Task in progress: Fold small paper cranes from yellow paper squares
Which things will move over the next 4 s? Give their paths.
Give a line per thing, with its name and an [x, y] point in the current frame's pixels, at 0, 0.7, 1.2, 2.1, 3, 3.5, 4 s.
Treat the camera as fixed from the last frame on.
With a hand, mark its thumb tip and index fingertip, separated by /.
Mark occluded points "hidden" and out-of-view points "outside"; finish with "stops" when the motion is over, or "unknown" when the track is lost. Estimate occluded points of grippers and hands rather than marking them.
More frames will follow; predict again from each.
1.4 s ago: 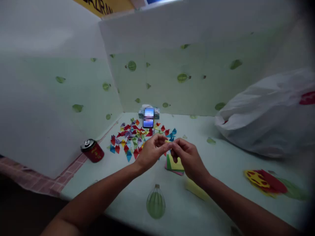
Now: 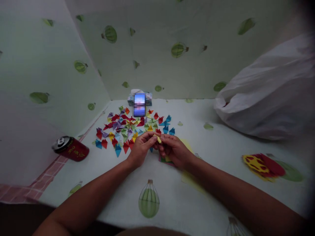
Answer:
small folded yellow paper: [159, 139] [156, 137] [157, 137] [150, 152] stops
right hand: [159, 138]/[162, 144] [158, 138]/[159, 139] [160, 138]/[160, 140] [152, 152]/[154, 156] stops

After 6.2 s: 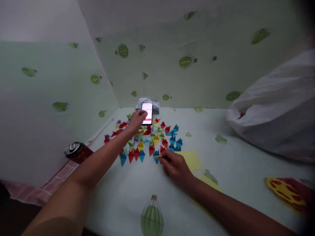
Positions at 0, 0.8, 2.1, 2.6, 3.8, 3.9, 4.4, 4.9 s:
small folded yellow paper: [158, 157] [157, 158] [169, 174] [170, 178] stops
right hand: [160, 158]/[161, 162] [160, 161]/[156, 164] [170, 175]/[172, 180] [171, 177]/[172, 184] [172, 177]/[176, 186] stops

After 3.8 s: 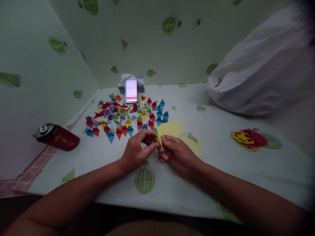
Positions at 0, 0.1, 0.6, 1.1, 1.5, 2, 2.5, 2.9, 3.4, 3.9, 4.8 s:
right hand: [160, 138]/[163, 146] [160, 138]/[163, 146] [160, 138]/[163, 145] [161, 137]/[163, 145] [162, 137]/[161, 145] [160, 141]/[162, 146] [159, 143]/[161, 144] [162, 144]/[159, 139] [163, 144]/[156, 140] [163, 142]/[161, 146] [164, 143]/[158, 146]

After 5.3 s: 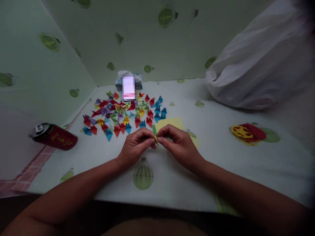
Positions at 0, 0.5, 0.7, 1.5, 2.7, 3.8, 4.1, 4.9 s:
left hand: [157, 140]/[155, 140] [155, 139]/[154, 139] [156, 139]/[154, 139] [157, 142]/[155, 143] [156, 137]/[153, 139] [154, 138]/[151, 135] [154, 138]/[151, 135] [154, 140]/[153, 137]
right hand: [158, 138]/[159, 138] [157, 139]/[158, 138] [156, 139]/[159, 140] [154, 140]/[159, 141] [156, 140]/[160, 148] [159, 138]/[160, 143] stops

